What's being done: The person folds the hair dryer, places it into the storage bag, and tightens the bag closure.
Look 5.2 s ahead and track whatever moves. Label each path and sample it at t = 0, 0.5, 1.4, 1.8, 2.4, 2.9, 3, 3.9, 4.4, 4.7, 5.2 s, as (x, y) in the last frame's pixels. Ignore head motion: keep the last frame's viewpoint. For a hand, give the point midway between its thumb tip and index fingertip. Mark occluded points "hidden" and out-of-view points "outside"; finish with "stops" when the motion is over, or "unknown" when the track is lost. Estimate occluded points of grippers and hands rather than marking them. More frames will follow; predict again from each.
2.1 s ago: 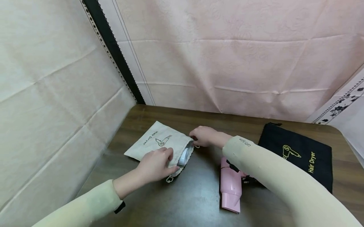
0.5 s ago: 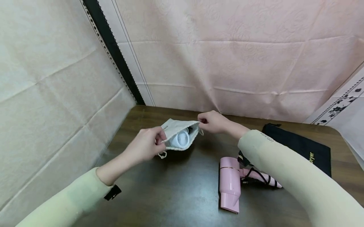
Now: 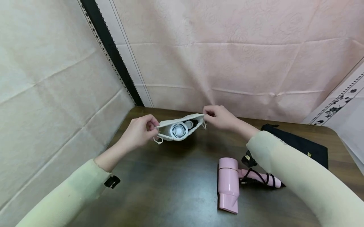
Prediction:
beige drawstring bag: (181, 126) (181, 127) (182, 132) (183, 133) (183, 132) (183, 129) (183, 129) (180, 130) stops
left hand: (155, 128) (157, 126) (162, 139) (156, 143) (147, 141) (141, 131) (138, 131) (129, 121) (135, 123) (143, 124) (155, 129)
right hand: (205, 118) (207, 124) (208, 139) (211, 135) (221, 133) (232, 131) (235, 131) (231, 132) (218, 125) (210, 126) (205, 128)

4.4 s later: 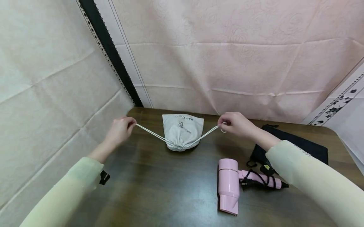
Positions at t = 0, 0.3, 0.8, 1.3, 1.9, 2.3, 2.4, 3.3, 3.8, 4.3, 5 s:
left hand: (134, 124) (143, 125) (155, 130) (160, 125) (181, 124) (195, 132) (198, 135) (206, 150) (206, 152) (205, 156) (212, 163)
right hand: (218, 126) (210, 127) (205, 129) (221, 132) (245, 145) (253, 154) (254, 157) (251, 168) (250, 173) (249, 175) (249, 172)

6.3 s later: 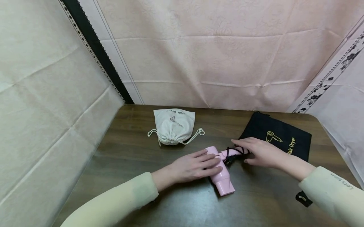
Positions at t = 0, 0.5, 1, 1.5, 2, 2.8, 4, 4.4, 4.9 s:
pink folding hair dryer: (221, 166) (223, 166) (222, 168) (215, 166) (211, 165) (211, 163) (214, 157) (217, 156) (218, 155)
left hand: (213, 171) (218, 171) (218, 175) (212, 170) (209, 168) (207, 165) (211, 160) (214, 159) (216, 157)
right hand: (237, 150) (246, 153) (244, 152) (231, 143) (215, 133) (211, 136) (220, 135) (223, 135) (225, 134)

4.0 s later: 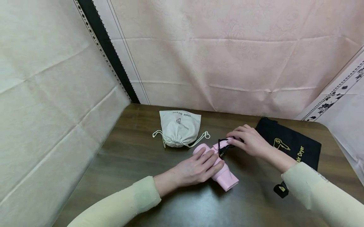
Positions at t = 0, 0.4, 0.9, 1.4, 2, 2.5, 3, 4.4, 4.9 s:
left hand: (216, 165) (219, 163) (221, 162) (217, 162) (217, 161) (220, 158) (219, 157) (217, 155) (214, 158)
right hand: (226, 139) (229, 140) (231, 138) (232, 142) (231, 140) (230, 143) (231, 145) (229, 148) (234, 148)

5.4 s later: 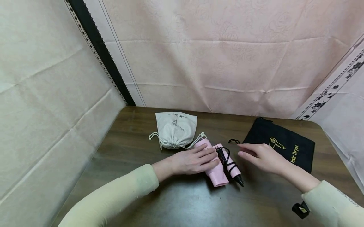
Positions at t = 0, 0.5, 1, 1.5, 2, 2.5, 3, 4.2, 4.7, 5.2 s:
pink folding hair dryer: (219, 163) (219, 169) (217, 170) stops
black drawstring bag: (281, 144) (281, 144) (281, 144) (281, 144) (281, 144) (281, 144) (281, 144) (279, 147) (265, 141) (271, 147)
left hand: (211, 163) (210, 171) (208, 170) (196, 159) (189, 153) (191, 156) (193, 160) (195, 152) (194, 153) (198, 156)
right hand: (237, 149) (242, 149) (245, 147) (248, 144) (249, 142) (246, 140) (243, 141) (265, 135) (265, 138) (263, 152)

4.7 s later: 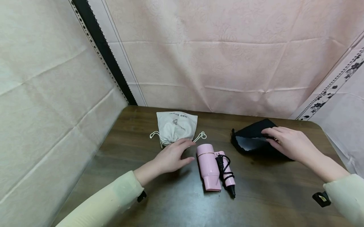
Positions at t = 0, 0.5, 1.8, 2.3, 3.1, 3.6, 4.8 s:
pink folding hair dryer: (214, 168) (214, 168) (214, 168) (216, 165) (224, 161) (226, 160) (225, 156)
black drawstring bag: (263, 140) (268, 146) stops
left hand: (193, 151) (197, 154) (200, 162) (207, 157) (219, 157) (220, 158) (219, 153)
right hand: (264, 137) (262, 151) (266, 130) (266, 130) (267, 132) (266, 134) (266, 135)

